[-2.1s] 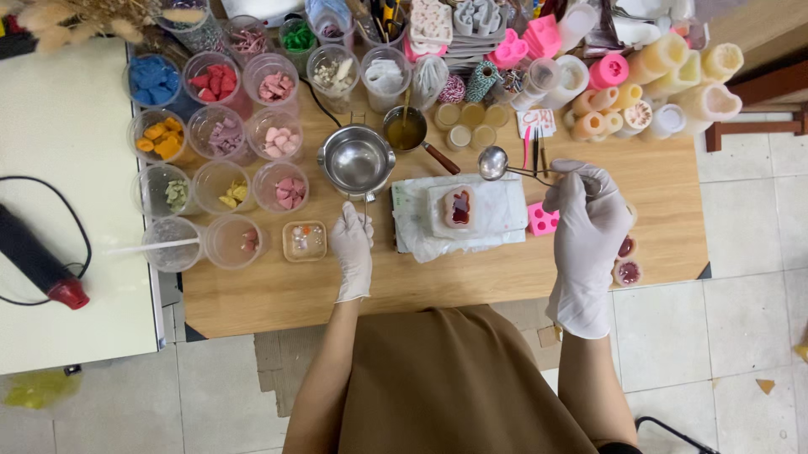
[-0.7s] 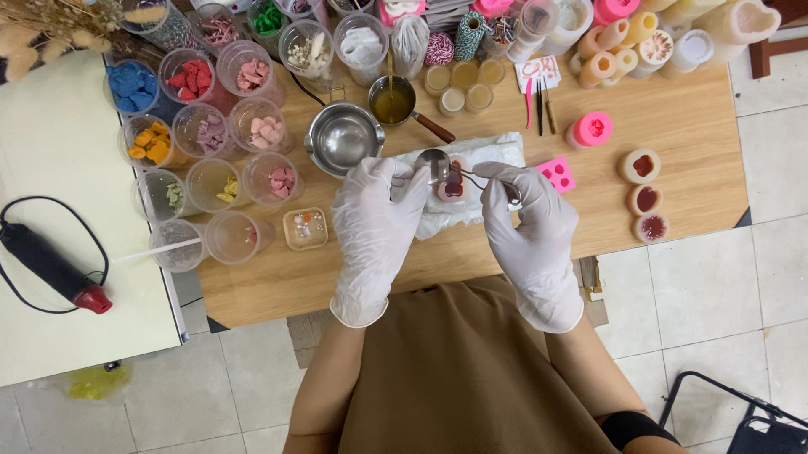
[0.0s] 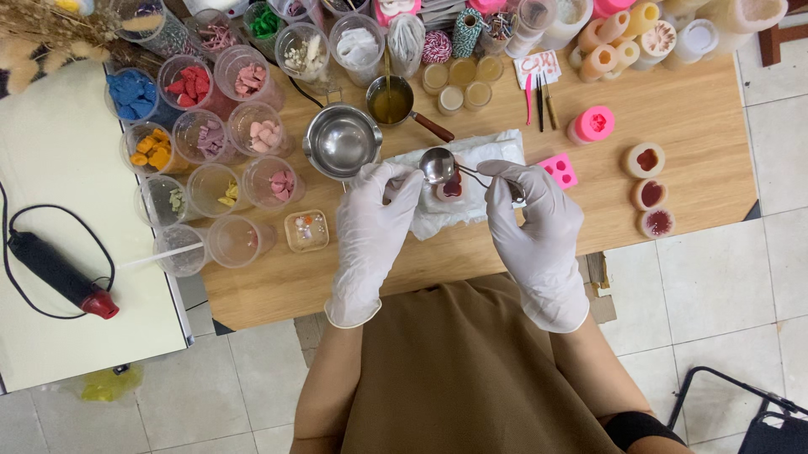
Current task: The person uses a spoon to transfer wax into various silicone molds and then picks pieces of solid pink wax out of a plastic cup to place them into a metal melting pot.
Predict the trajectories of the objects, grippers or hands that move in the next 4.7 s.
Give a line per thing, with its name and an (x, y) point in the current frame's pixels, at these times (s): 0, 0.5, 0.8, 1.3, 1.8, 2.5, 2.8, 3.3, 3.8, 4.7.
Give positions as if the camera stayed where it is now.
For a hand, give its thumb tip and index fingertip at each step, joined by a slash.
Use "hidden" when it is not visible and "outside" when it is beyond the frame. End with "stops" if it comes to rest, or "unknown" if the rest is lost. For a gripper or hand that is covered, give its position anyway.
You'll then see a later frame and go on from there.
small metal spoon: (446, 166) (447, 166) (456, 163) (634, 146) (620, 175) (604, 169) (599, 162) (595, 132) (453, 131) (361, 171)
left hand: (422, 180)/(412, 176) (418, 179)/(414, 176) (411, 181)/(404, 177) (497, 119)/(487, 118) (508, 99)/(508, 104) (519, 92)/(514, 90) (519, 98)/(511, 101) (497, 71)/(524, 79) (344, 228)/(359, 254) (285, 264)/(294, 247)
right hand: (499, 181)/(496, 177) (500, 179)/(497, 173) (511, 179)/(506, 169) (702, 166)/(691, 161) (668, 195)/(664, 186) (646, 184)/(643, 176) (643, 176)/(640, 166) (656, 145)/(647, 139) (520, 130)/(506, 122) (369, 206)/(374, 181)

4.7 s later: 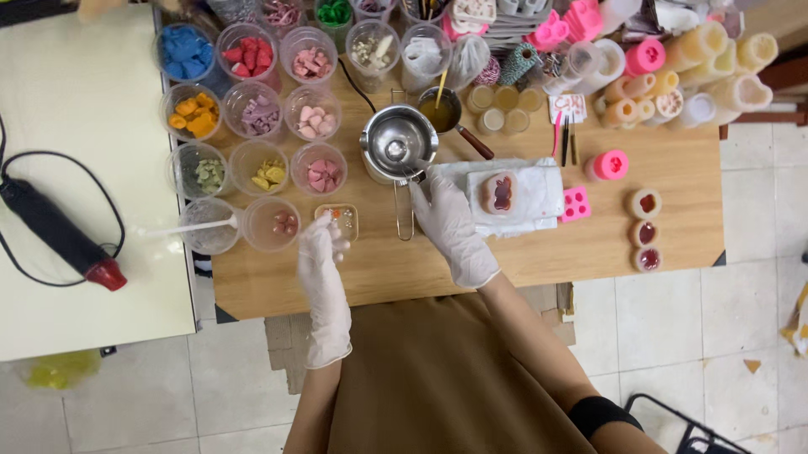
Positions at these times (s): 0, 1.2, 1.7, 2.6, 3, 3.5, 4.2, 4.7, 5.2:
pink plastic tool: (557, 132) (557, 132) (559, 146) (565, 179) (511, 182) (504, 185) (505, 190) (515, 193) (516, 194)
left hand: (321, 235)/(329, 220) (385, 227)/(391, 212) (397, 289)/(399, 274) (472, 292)/(480, 279) (472, 258)/(470, 240) (489, 219)/(479, 191) (488, 218)/(478, 190) (483, 220)/(468, 192) (484, 224)/(471, 195)
right hand: (412, 187)/(419, 163) (559, 135)/(564, 137) (538, 132)/(541, 133) (571, 186)/(573, 168) (516, 180)/(516, 172) (507, 182)/(509, 174) (512, 189)/(514, 180) (513, 197)/(508, 191) (522, 193)/(515, 188)

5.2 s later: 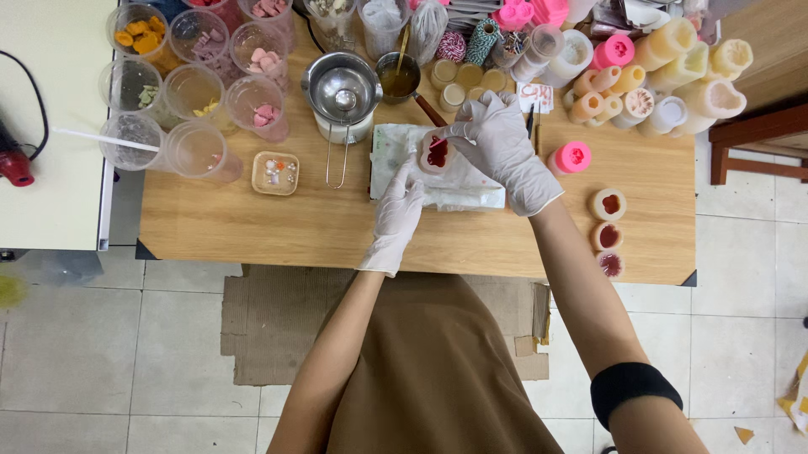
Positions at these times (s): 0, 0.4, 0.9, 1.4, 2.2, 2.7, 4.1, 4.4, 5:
pink plastic tool: (442, 141) (441, 146) (464, 152) (467, 171) (439, 141) (444, 148) (463, 149) (460, 147) (470, 137)
left hand: (421, 186)/(411, 155) (418, 186)/(410, 161) (418, 191)/(415, 156) (422, 182)/(409, 131) (429, 187)/(411, 137) (426, 190)/(408, 141) (426, 195)/(406, 149) stops
right hand: (452, 146)/(443, 137) (448, 150)/(441, 140) (465, 157)/(470, 151) (458, 172)/(464, 165) (456, 143)/(452, 136) (460, 149)/(461, 146) (469, 148)/(477, 151) (467, 140)/(478, 145) (473, 133)/(481, 130)

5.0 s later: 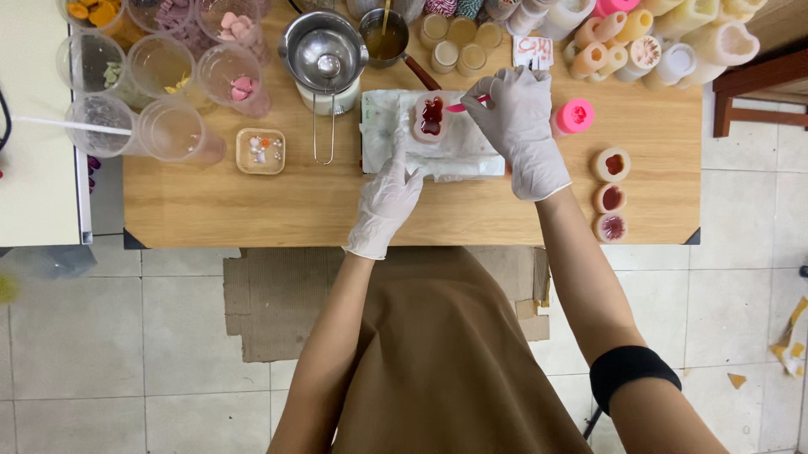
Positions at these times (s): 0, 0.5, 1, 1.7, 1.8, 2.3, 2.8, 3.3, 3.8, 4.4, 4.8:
pink plastic tool: (463, 106) (459, 107) (455, 104) (423, 67) (389, 62) (370, 46) (368, 33) (376, 25) (374, 33) (379, 35) (364, 52)
left hand: (422, 175)/(395, 128) (424, 171)/(398, 129) (424, 172)/(398, 127) (416, 174)/(392, 135) (394, 165)/(369, 135) (349, 173)/(322, 149) (346, 172)/(317, 146) (341, 181)/(308, 151) (342, 181)/(309, 151) (344, 183)/(307, 155) (349, 186)/(312, 159)
right hand: (466, 101)/(475, 98) (462, 94)/(476, 99) (457, 98)/(469, 99) (432, 75)/(429, 62) (405, 66)/(398, 53) (382, 46)/(369, 45) (380, 31)/(375, 30) (383, 20)/(380, 15) (382, 29)/(377, 26) (385, 28)/(385, 24) (371, 50)/(370, 44)

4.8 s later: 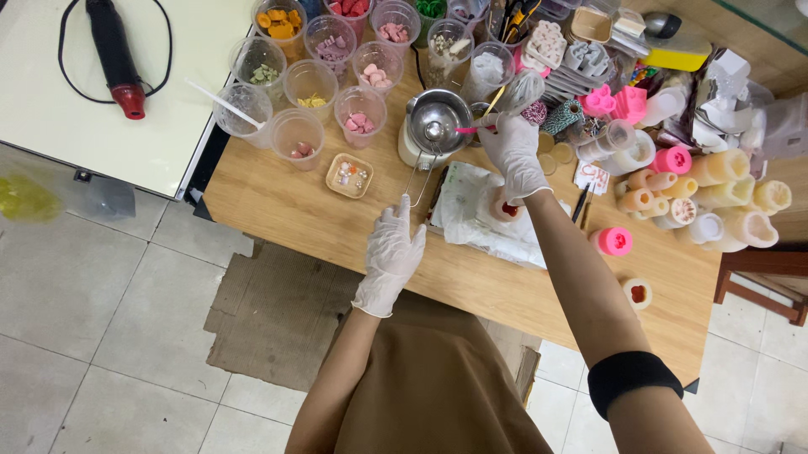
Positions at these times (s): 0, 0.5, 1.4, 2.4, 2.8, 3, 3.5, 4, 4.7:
pink plastic tool: (470, 130) (527, 159) (618, 204) (593, 193) stops
left hand: (423, 229)/(401, 196) (427, 233)/(404, 199) (456, 266)/(443, 232) (479, 298)/(473, 270) (464, 299)/(458, 271) (454, 295)/(449, 270) (475, 301)/(471, 274) (491, 313)/(487, 286) (501, 316)/(496, 289)
right hand: (479, 131)/(478, 126) (501, 114)/(502, 121) (611, 213)/(608, 213) (555, 210)/(582, 168) (523, 214)/(554, 182) (603, 267)/(642, 261) (589, 339)/(634, 349) (589, 330)/(623, 337) (588, 330)/(630, 342)

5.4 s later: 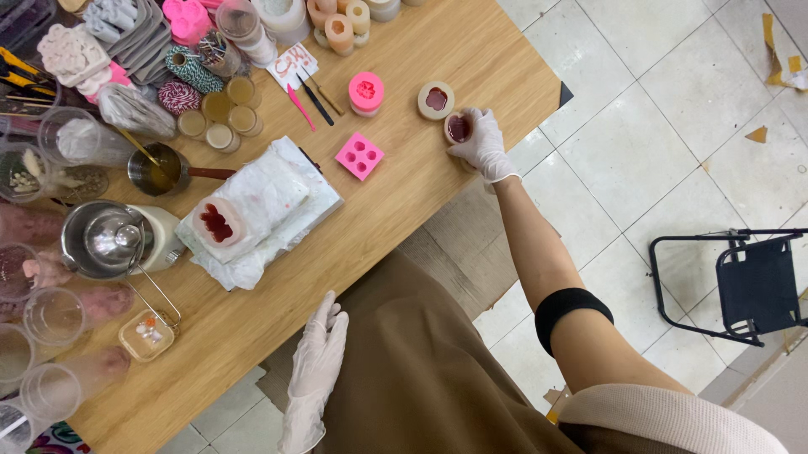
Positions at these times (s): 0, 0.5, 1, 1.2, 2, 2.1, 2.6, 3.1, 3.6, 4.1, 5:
translucent bunny mold with red wax: (216, 223) (216, 223) (216, 223) (216, 223) (216, 223) (223, 231) (240, 220) (236, 208) (285, 142) (385, 54) (417, 82)
left hand: (343, 317)/(329, 293) (343, 316)/(328, 294) (343, 318)/(327, 295) (340, 318)/(324, 296) (345, 316)/(328, 296) (338, 315)/(318, 295) (331, 323)/(311, 302) (332, 326)/(313, 305) (332, 325)/(316, 303) (340, 314)/(328, 294) (342, 313)/(328, 297)
right hand: (447, 153)/(462, 112) (456, 107)/(473, 88) (424, 91)/(437, 71) (429, 68)/(429, 77) (289, 232)/(250, 165) (266, 255)/(215, 189) (253, 234)/(222, 196) (262, 228)/(225, 187) (296, 166)/(272, 123) (388, 82)/(381, 29) (408, 101)/(422, 63)

